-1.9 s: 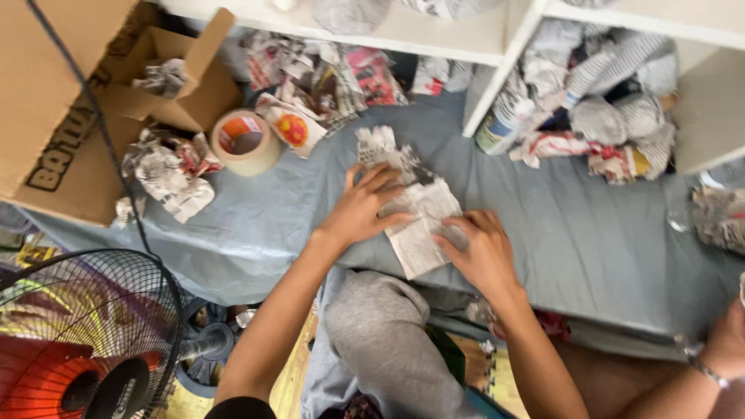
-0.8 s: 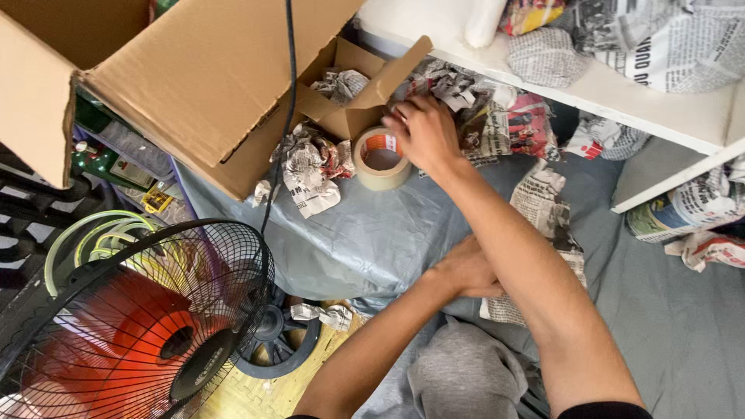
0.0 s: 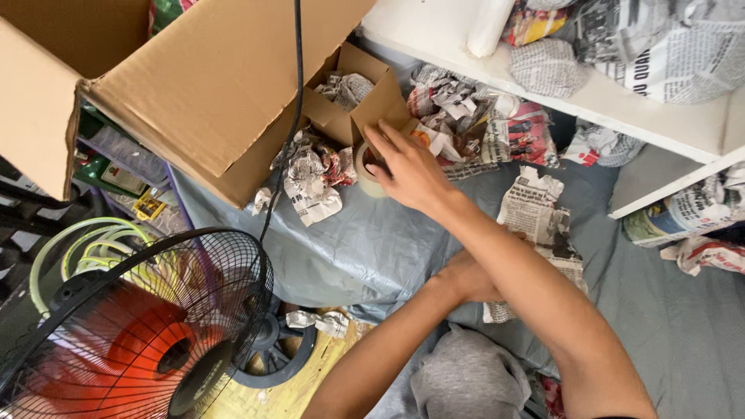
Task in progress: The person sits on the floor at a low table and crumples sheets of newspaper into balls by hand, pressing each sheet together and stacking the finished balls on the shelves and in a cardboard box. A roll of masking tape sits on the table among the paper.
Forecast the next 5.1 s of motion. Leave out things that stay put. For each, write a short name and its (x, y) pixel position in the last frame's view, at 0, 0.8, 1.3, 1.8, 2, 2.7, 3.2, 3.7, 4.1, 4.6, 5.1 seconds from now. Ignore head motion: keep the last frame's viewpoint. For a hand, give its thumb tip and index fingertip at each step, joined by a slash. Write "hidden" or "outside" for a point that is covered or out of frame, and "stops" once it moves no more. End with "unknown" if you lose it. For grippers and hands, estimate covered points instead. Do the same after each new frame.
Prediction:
torn black-and-white newspaper sheet: (536, 239) (537, 232) (523, 284) (495, 274) (500, 281) (505, 241) (488, 276) (495, 258) (504, 259) stops
crumpled red and yellow newspaper: hidden (464, 114) (459, 173) (537, 236) (538, 226) (518, 131) hidden hidden hidden hidden hidden
left hand: (523, 288)/(533, 256) (510, 291)/(511, 266) (511, 278)/(515, 265) (493, 255)/(491, 234) (497, 258)/(496, 226) (507, 275)/(504, 246) (498, 301)/(499, 238) (487, 279)/(499, 255) (485, 287)/(492, 293) (474, 295)/(480, 292) (461, 308)/(477, 288)
right hand: (375, 163)/(374, 123) (422, 107)/(423, 109) (500, 193)/(499, 183) (543, 249)/(565, 240) (552, 244)/(576, 228) (510, 150)/(531, 116) (480, 217)/(498, 178) (494, 347)/(499, 295) (519, 327)/(515, 311) (528, 325)/(528, 313) (512, 328)/(522, 304)

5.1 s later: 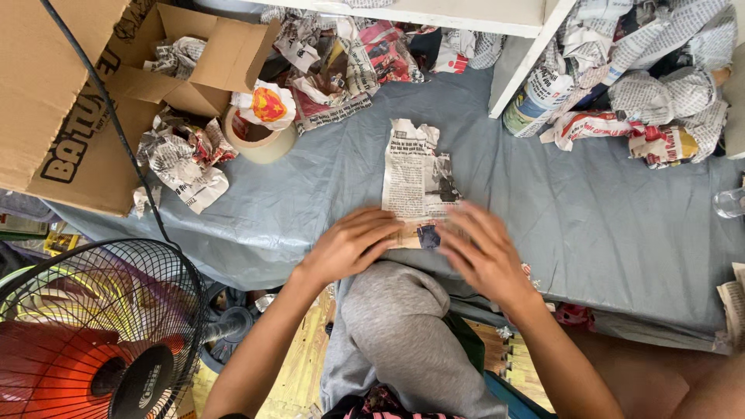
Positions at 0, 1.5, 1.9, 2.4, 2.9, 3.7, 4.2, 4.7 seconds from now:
torn black-and-white newspaper sheet: (417, 192) (413, 178) (413, 183) (414, 179) (413, 189) (409, 197) (399, 180) (305, 111)
left hand: (392, 245)/(401, 222) (401, 227)/(406, 207) (400, 195)/(402, 184) (400, 218)/(419, 194) (402, 205)/(397, 189) (409, 219)/(403, 180) (396, 173)/(403, 157) (292, 120)/(302, 115)
right hand: (440, 249)/(442, 224) (430, 225)/(431, 192) (437, 206)/(442, 180) (419, 225)/(423, 191) (437, 207)/(438, 180) (423, 211)/(420, 184) (405, 202)/(403, 174) (327, 183)/(309, 154)

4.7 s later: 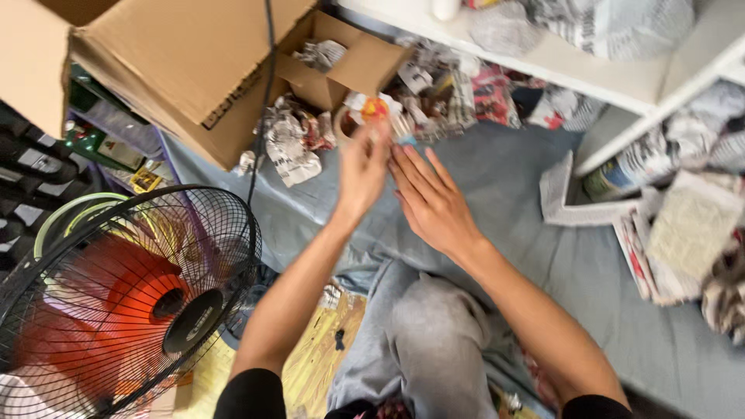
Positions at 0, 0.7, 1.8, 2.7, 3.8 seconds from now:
torn black-and-white newspaper sheet: (396, 126) hidden (319, 54) stops
white paper scrap with orange print: (372, 109) (379, 114) (456, 221) (480, 227) hidden
pink and brown printed newspaper piece: (436, 120) (436, 120) (436, 122) (447, 226) (448, 210)
left hand: (385, 130)/(392, 128) (334, 58)/(338, 50) (414, 150)/(418, 128) (413, 273)/(435, 263) (423, 237)/(418, 232)
right hand: (398, 193)/(392, 163) (380, 142)/(382, 126) (467, 243)/(470, 240) (480, 238)/(492, 203) (459, 246)/(461, 241)

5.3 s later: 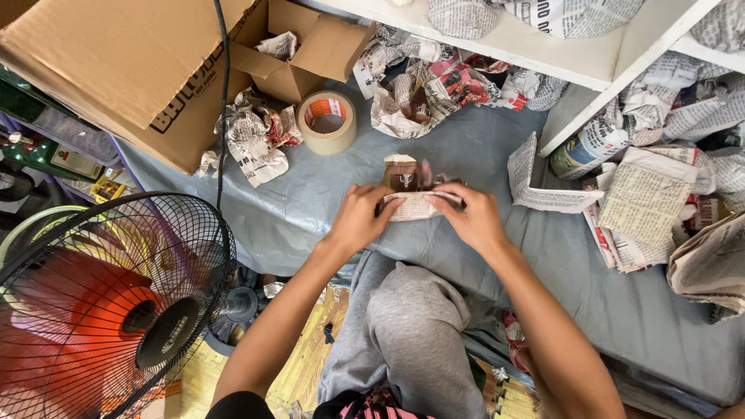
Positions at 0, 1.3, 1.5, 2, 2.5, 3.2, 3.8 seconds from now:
pink and brown printed newspaper piece: (413, 194) (412, 185) (416, 191) (419, 184) (416, 179) (393, 153) (287, 9)
left hand: (399, 203)/(394, 196) (396, 200)/(400, 187) (398, 188)/(394, 171) (403, 198)/(408, 184) (407, 191)/(412, 162) (393, 166)/(401, 147) (292, 6)/(304, 18)
right hand: (432, 201)/(437, 190) (431, 201)/(428, 188) (434, 189)/(437, 174) (442, 195)/(438, 179) (440, 203)/(428, 179) (386, 193)/(398, 152) (320, 63)/(296, 32)

